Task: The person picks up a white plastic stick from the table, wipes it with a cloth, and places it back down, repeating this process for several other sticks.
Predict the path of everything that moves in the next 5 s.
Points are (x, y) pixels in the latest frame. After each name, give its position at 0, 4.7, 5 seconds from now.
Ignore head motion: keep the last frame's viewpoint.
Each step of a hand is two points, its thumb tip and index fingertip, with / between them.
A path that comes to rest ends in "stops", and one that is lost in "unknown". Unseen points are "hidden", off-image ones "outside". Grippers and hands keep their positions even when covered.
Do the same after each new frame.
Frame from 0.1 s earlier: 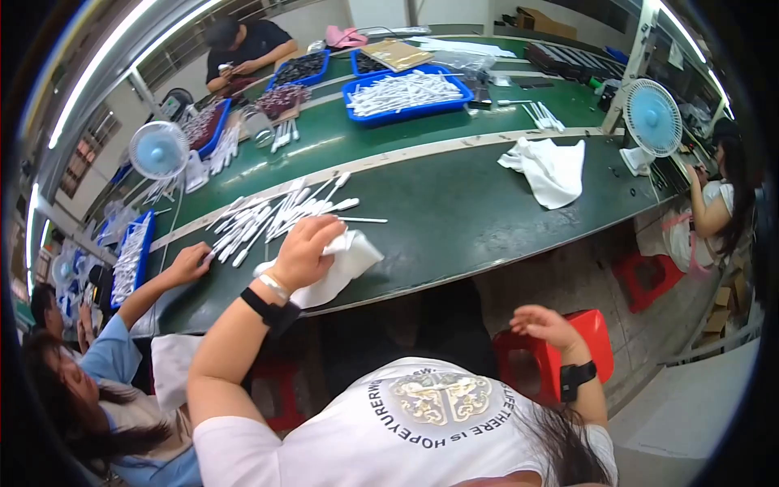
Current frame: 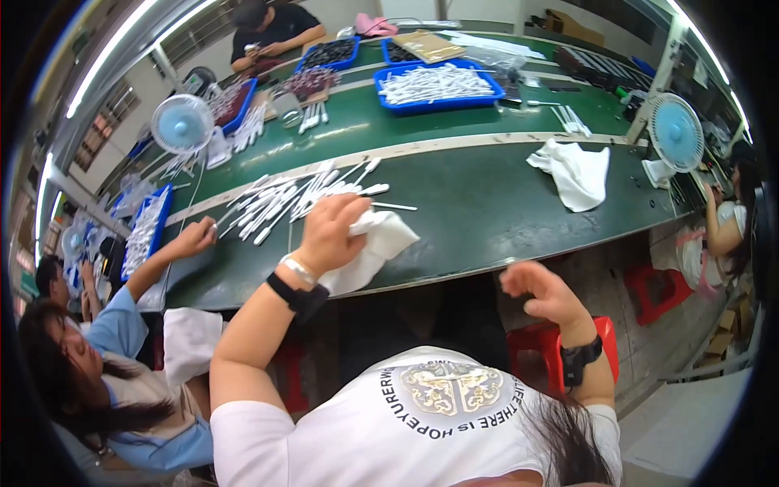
white wiping cloth: (375, 247) (440, 214) (412, 241)

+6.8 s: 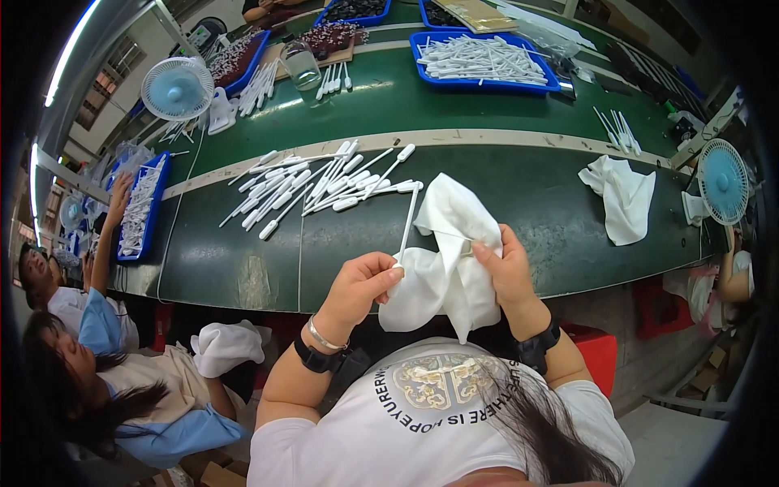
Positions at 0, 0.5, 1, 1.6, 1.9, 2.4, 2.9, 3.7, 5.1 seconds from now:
white wiping cloth: (453, 258) (486, 268) (499, 284) (493, 264) (485, 266) (488, 264) (486, 263) (492, 265) (463, 253)
white plastic stick: (407, 228) (474, 170) (587, 136) hidden hidden hidden hidden hidden hidden
white plastic stick: (388, 172) (388, 172) (388, 172) (388, 172) (388, 172) (396, 177) (412, 191) (424, 238) (487, 231)
left hand: (398, 269)/(401, 272) (468, 182)/(466, 195) (592, 144)/(590, 147) (498, 127)/(494, 125) (381, 163)/(386, 157) (400, 156)/(407, 156) (419, 220)/(420, 222) (429, 267)/(424, 267) (472, 267)/(468, 259)
right hand: (480, 242)/(481, 232) (520, 253)/(527, 245) (506, 255)/(515, 245) (522, 253)/(528, 245) (520, 253)/(523, 244) (522, 252)/(525, 243) (520, 252)/(525, 244) (536, 249)/(548, 230) (477, 257)/(470, 244)

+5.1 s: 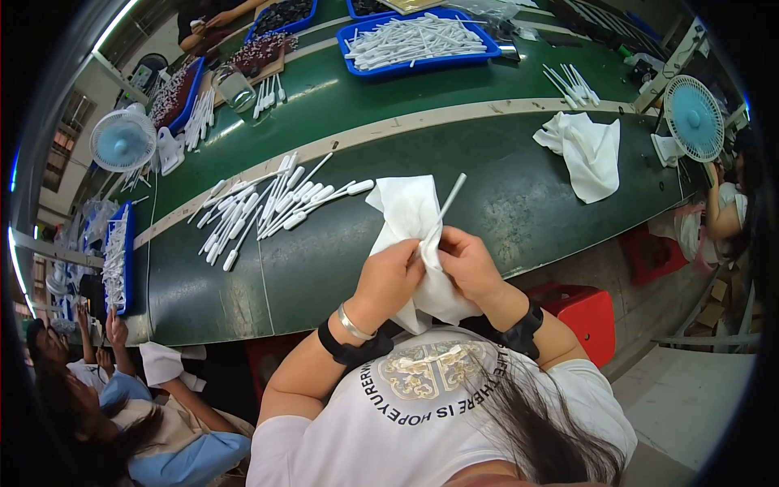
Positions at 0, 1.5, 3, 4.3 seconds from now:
white wiping cloth: (416, 243) (444, 253) (406, 288) (487, 242)
white plastic stick: (441, 214) (397, 251) (354, 224) (458, 140)
left hand: (427, 257)/(423, 249) (384, 270)/(388, 270) (332, 211)/(347, 220) (467, 152)/(463, 156)
right hand: (431, 245)/(422, 233) (478, 206)/(464, 199) (416, 249)/(404, 245) (507, 189)/(489, 183)

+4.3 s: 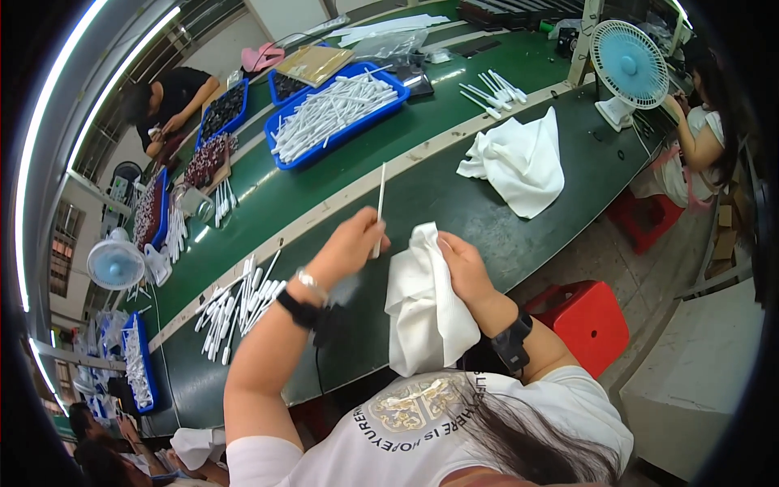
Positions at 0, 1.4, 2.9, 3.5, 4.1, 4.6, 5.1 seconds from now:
white wiping cloth: (426, 302) (421, 309) (425, 307) (378, 321) (342, 343) (341, 345) (356, 333)
white plastic stick: (380, 209) (322, 141) hidden hidden hidden hidden hidden
white plastic stick: (288, 293) (288, 293) (292, 289) (268, 344) (335, 327) (315, 321) (308, 328)
left hand: (385, 223)/(384, 227) (314, 153)/(317, 150) (298, 289)/(298, 278) (268, 355)/(263, 345) (338, 356)/(341, 357) (325, 350)/(329, 352) (317, 353)/(326, 355)
right hand: (431, 247)/(415, 245) (427, 273)/(419, 265) (432, 262)/(420, 256) (383, 268)/(371, 257) (343, 327)/(334, 305) (360, 349)/(355, 291) (367, 328)/(361, 304)

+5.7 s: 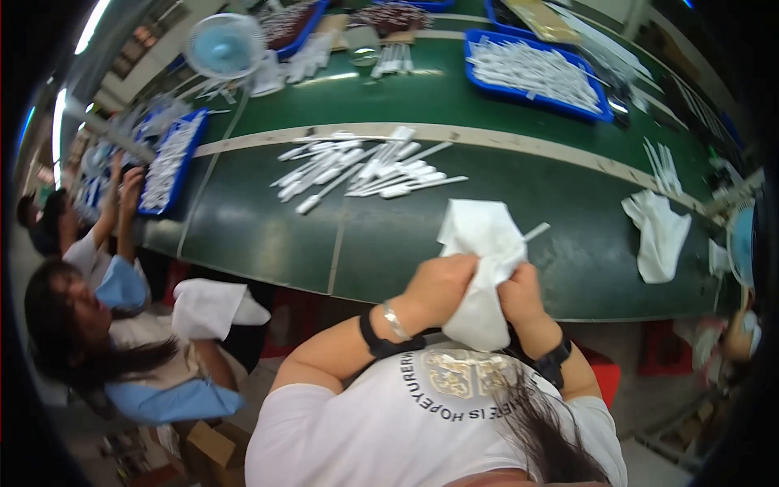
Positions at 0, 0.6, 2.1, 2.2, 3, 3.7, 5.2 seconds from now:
white wiping cloth: (481, 265) (488, 270) (492, 272) (497, 272) (522, 277) (492, 283) (471, 306)
white plastic stick: (506, 247) (512, 258) (477, 270) (477, 270) (470, 263) (478, 211) (434, 226)
left hand: (476, 274)/(475, 267) (472, 277)/(470, 269) (459, 281)/(461, 285) (457, 282)/(459, 287) (434, 265)/(440, 291) (451, 236)/(458, 247) (418, 200)/(427, 214)
right hand: (487, 272)/(479, 257) (500, 254)/(493, 234) (486, 263)/(481, 247) (498, 258)/(491, 243) (556, 250)/(543, 240) (508, 224)/(497, 221) (478, 260)/(471, 254)

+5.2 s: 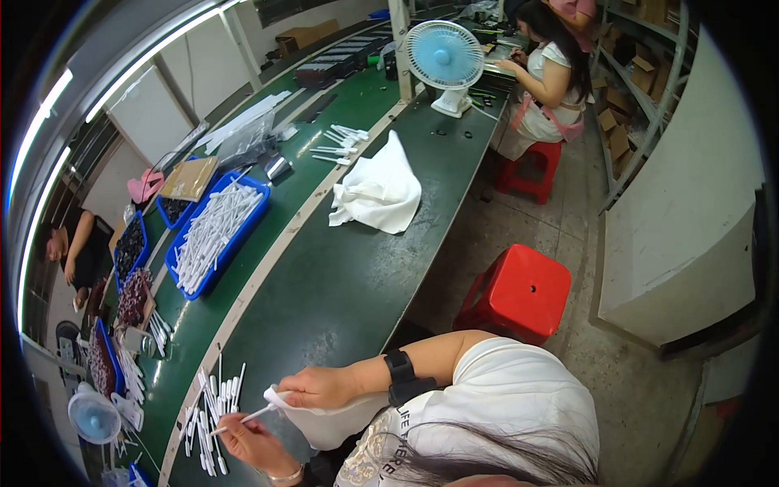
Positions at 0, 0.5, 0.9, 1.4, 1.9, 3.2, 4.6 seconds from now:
white wiping cloth: (326, 420) (328, 415) (330, 405) (316, 420) (317, 420) (340, 409) (328, 370)
white plastic stick: (250, 416) (270, 395) (233, 407) (254, 398) (254, 399) (296, 376) hidden
left hand: (226, 417)/(240, 416) (283, 394)/(285, 392) (234, 403)/(245, 402) (261, 393)/(269, 394) (262, 394)/(272, 392) (297, 383)/(296, 381) (239, 407)/(236, 405)
right hand: (288, 402)/(288, 399) (296, 389)/(289, 390) (306, 373)/(304, 381) (287, 390)/(287, 391) (289, 389)/(286, 388) (302, 380)/(295, 386) (307, 344)/(306, 339)

